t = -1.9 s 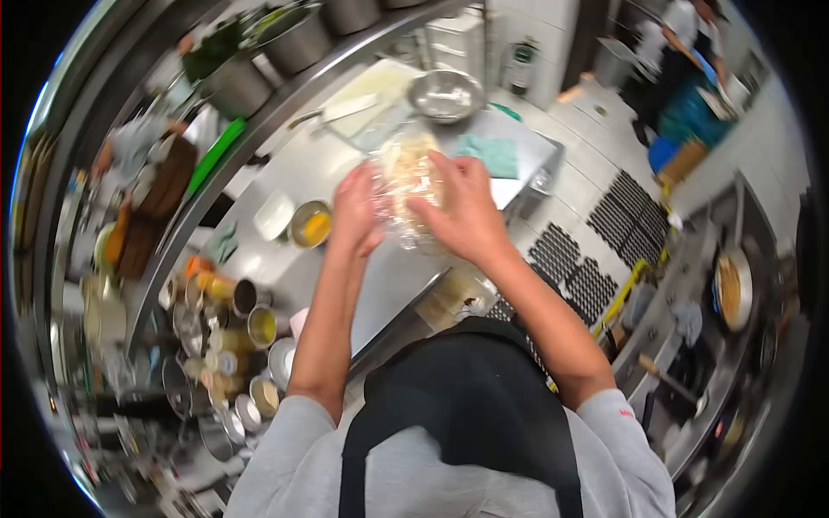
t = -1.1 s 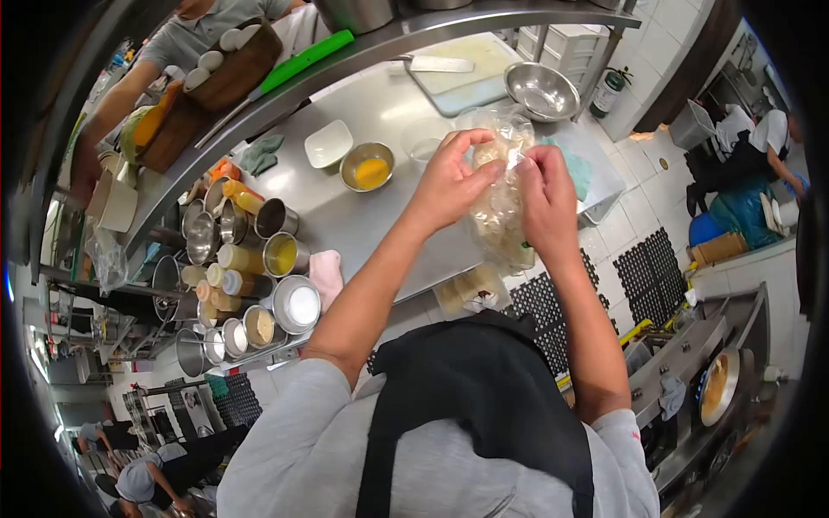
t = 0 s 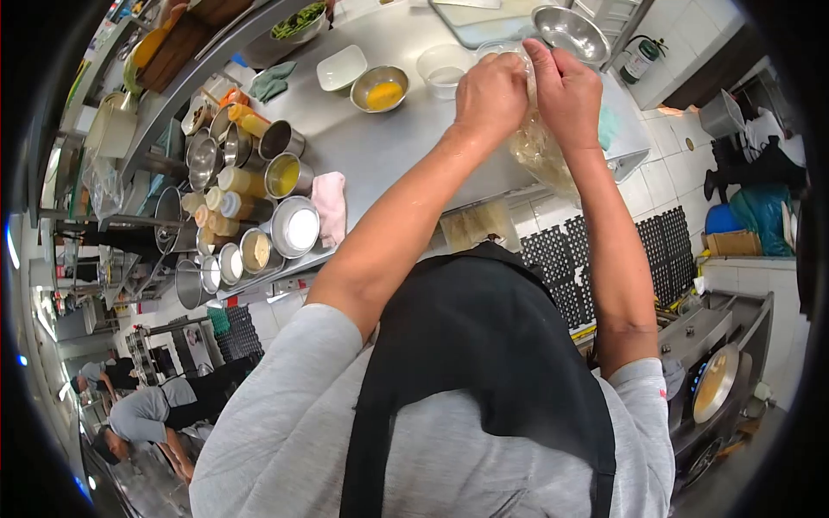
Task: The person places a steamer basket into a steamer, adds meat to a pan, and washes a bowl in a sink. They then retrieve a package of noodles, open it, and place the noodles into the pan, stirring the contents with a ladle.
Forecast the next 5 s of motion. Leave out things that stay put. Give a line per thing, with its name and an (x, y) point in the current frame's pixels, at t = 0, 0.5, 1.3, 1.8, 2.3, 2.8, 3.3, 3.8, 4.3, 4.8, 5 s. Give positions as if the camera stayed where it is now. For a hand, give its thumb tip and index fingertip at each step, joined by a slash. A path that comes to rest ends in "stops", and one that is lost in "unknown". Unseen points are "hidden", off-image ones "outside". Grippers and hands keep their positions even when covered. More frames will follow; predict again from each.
clear plastic noodle bag with green print: (538, 145) (560, 142) (568, 174) (585, 144) (574, 102) (587, 139) (663, 226) (605, 231) (508, 282) (511, 283) (501, 286)
left hand: (522, 74)/(515, 78) (555, 93)/(536, 108) (575, 89)/(556, 95) (572, 68)/(552, 62) (540, 24)/(518, 25) (564, 35)/(567, 38) (688, 31)/(714, 55) (641, 149)/(650, 170) (502, 260)/(504, 261) (506, 253)/(506, 256) (490, 258)/(492, 265)
right hand: (528, 45)/(546, 78) (563, 53)/(574, 83) (572, 66)/(585, 94) (616, 99)/(652, 126) (650, 99)/(660, 115) (676, 141)/(685, 158) (668, 292)/(709, 240) (601, 338)/(623, 285) (524, 296)/(520, 289) (543, 308)/(532, 300) (519, 305)/(524, 304)

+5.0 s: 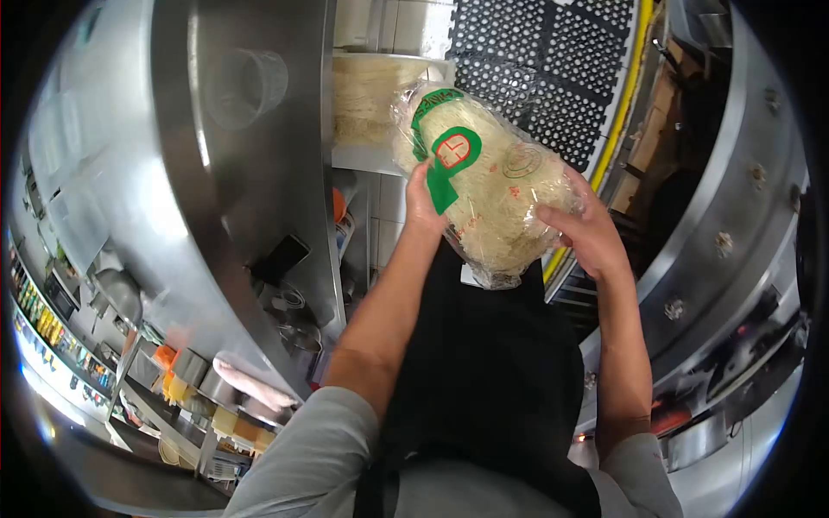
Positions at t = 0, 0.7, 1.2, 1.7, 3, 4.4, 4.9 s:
clear plastic noodle bag with green print: (486, 181) (411, 116) (420, 112) (410, 107) (378, 101) (405, 212) outside
white plastic bin of noodles: (376, 110) (376, 110) (376, 110) (376, 110) (376, 110) (376, 110) (382, 90)
left hand: (426, 157)/(445, 148) (403, 133)/(417, 119) (407, 133)/(421, 141) (396, 136)/(406, 125) (427, 128)/(434, 125) (381, 185)/(381, 170) (379, 121)/(378, 122)
right hand: (546, 209)/(552, 167) (449, 116)/(467, 85) (455, 118)/(484, 88) (446, 110)/(461, 81) (406, 104)/(418, 94) (406, 205)/(390, 161) outside

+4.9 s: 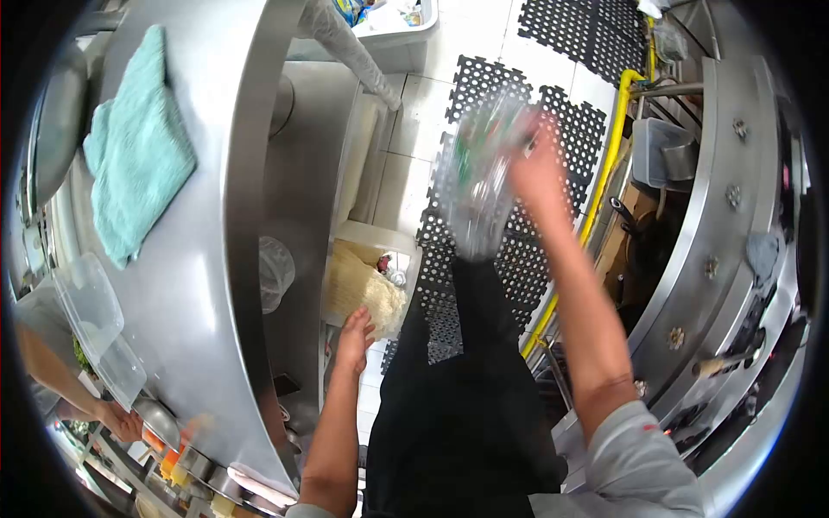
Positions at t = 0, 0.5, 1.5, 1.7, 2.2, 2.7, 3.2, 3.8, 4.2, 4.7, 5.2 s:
sheet of dried noodles: hidden hidden hidden hidden hidden hidden hidden hidden (361, 296) (398, 325) (426, 313)
white plastic bin of noodles: (369, 282) (369, 277) (364, 293) (364, 293) (364, 293) (364, 293) (364, 293) (364, 293) (364, 293) (356, 291) (354, 306)
left hand: (367, 316)/(364, 308) (371, 325)/(361, 323) (393, 300)/(358, 280) (374, 308)/(342, 302) (339, 309)/(347, 307) (353, 321)/(341, 312) (358, 324)/(342, 309) (343, 335)/(331, 315) (336, 314)/(329, 304) (323, 308)/(327, 307) (336, 319)/(335, 314)
right hand: (512, 144)/(528, 121) (416, 124)/(430, 115) (410, 288)/(418, 288) (395, 288)/(403, 280) (369, 311)/(377, 297) (361, 335)/(359, 326) (364, 325)/(367, 302) (374, 298)/(381, 287) (358, 314)/(371, 292) (435, 333)/(438, 320) (477, 333)/(476, 320)

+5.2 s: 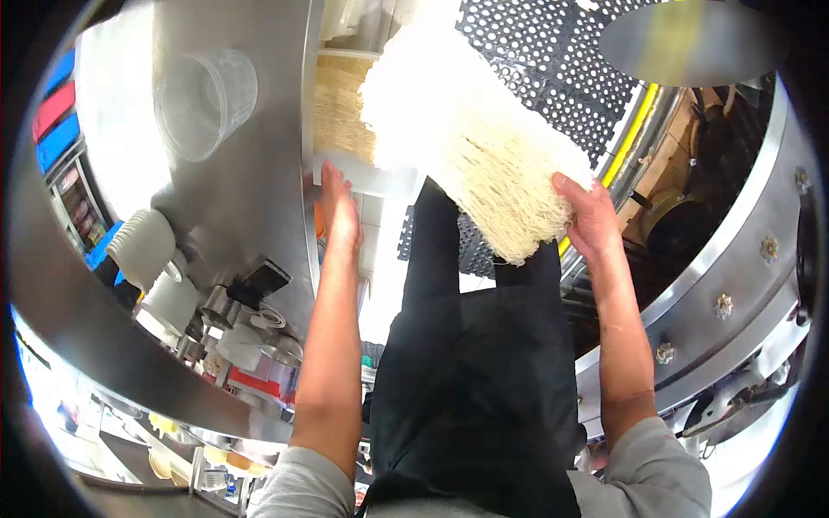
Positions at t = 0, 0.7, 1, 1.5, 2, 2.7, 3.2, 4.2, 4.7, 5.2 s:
sheet of dried noodles: (473, 142) (534, 178) (618, 149) (702, 140) (716, 204) (726, 224) (415, 267) (365, 237) (363, 236) (359, 249)
sheet of dried noodles: hidden hidden hidden hidden hidden (681, 216) (539, 193) (381, 110) (387, 134) (386, 113)
left hand: (329, 168)/(330, 167) (497, 276)/(494, 202) (352, 292)/(399, 249) (527, 301)/(490, 271) (513, 441)/(509, 248) outside/(423, 289) (370, 335)/(375, 298) (355, 285)/(358, 269) (355, 298)/(360, 272) (348, 312)/(354, 288)
right hand: (558, 177)/(549, 160) (636, 173)/(565, 165) (691, 189)/(631, 139) (763, 246)/(719, 154) (746, 240)/(723, 158) (721, 233)/(697, 183) (572, 192)/(554, 184) (352, 142)/(360, 120) (379, 108)/(380, 98) (376, 156)/(387, 130)

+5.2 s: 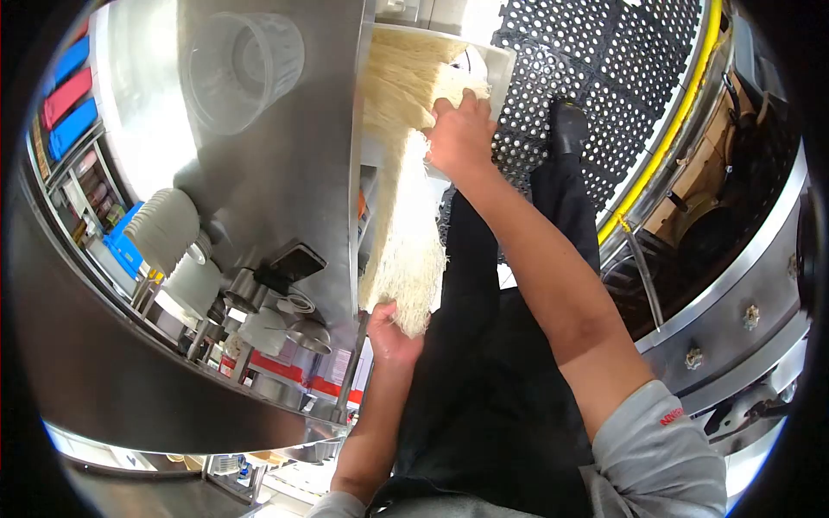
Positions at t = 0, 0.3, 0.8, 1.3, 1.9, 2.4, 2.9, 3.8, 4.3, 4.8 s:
sheet of dried noodles: (405, 236) (405, 240) (406, 265) (426, 259) (430, 241) (421, 256) (460, 254) (450, 241) (424, 242) (413, 237)
sheet of dried noodles: (440, 93) (440, 104) (429, 102) (449, 109) (437, 116) (440, 122) (481, 112) (470, 127) (477, 74) (491, 91)
left hand: (392, 302)/(397, 277) (391, 306)/(397, 280) (393, 325)/(405, 294) (400, 323)/(408, 294) (388, 300)/(399, 273) (389, 310)/(392, 280) (423, 307)/(413, 275) (420, 286)/(408, 257) (392, 294)/(383, 263) (382, 287)/(372, 256)
right hand: (428, 137)/(440, 112) (451, 106)/(467, 102) (427, 122)/(468, 83) (419, 136)/(428, 123) (459, 87)/(460, 78) (472, 114)/(475, 100) (529, 126)/(531, 115) (458, 101)/(474, 85) (492, 49)/(495, 40) (425, 110)/(431, 111)

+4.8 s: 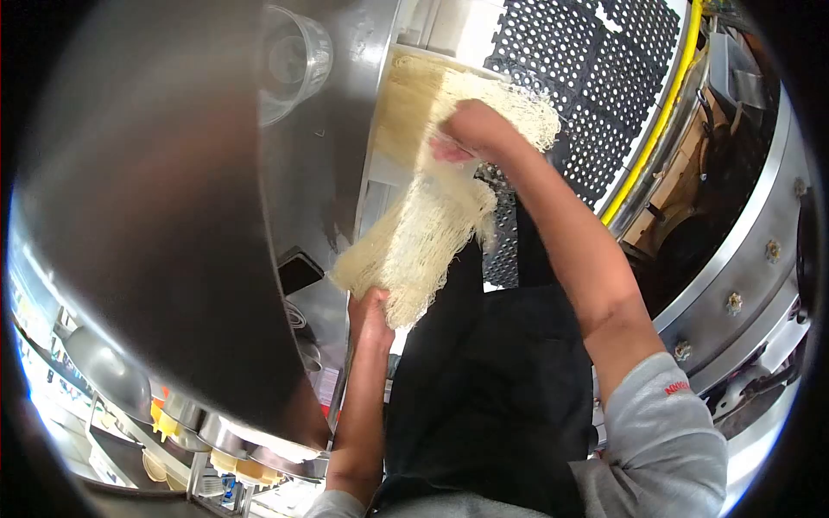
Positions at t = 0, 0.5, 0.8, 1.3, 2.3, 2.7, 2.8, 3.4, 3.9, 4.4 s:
sheet of dried noodles: (414, 246) (420, 247) (422, 252) (412, 297) (485, 250) (496, 205) (501, 202) (519, 162) (500, 133) (489, 121)
sheet of dried noodles: (492, 110) (496, 114) (494, 133) (587, 263) (576, 223) (522, 194) (525, 196) (536, 160) (513, 133) (496, 121)
white plastic bin of noodles: (414, 110) (414, 110) (414, 110) (414, 110) (414, 110) (414, 110) (414, 110) (414, 110) (403, 108) (382, 83)
left hand: (385, 293)/(373, 265) (387, 298)/(377, 266) (393, 300)/(381, 270) (397, 341)/(398, 304) (468, 276)/(461, 235) (448, 258)/(463, 237) (451, 255)/(468, 236) (499, 266)/(479, 230) (381, 93)/(347, 106) (388, 122)/(378, 118)
right hand: (433, 124)/(436, 126) (520, 108)/(544, 96) (529, 159)/(537, 146) (671, 257)/(659, 225) (627, 216)/(613, 184) (626, 217)/(599, 178) (604, 218)/(584, 178) (558, 186)/(537, 160) (532, 152)/(508, 135) (526, 145)/(496, 127)

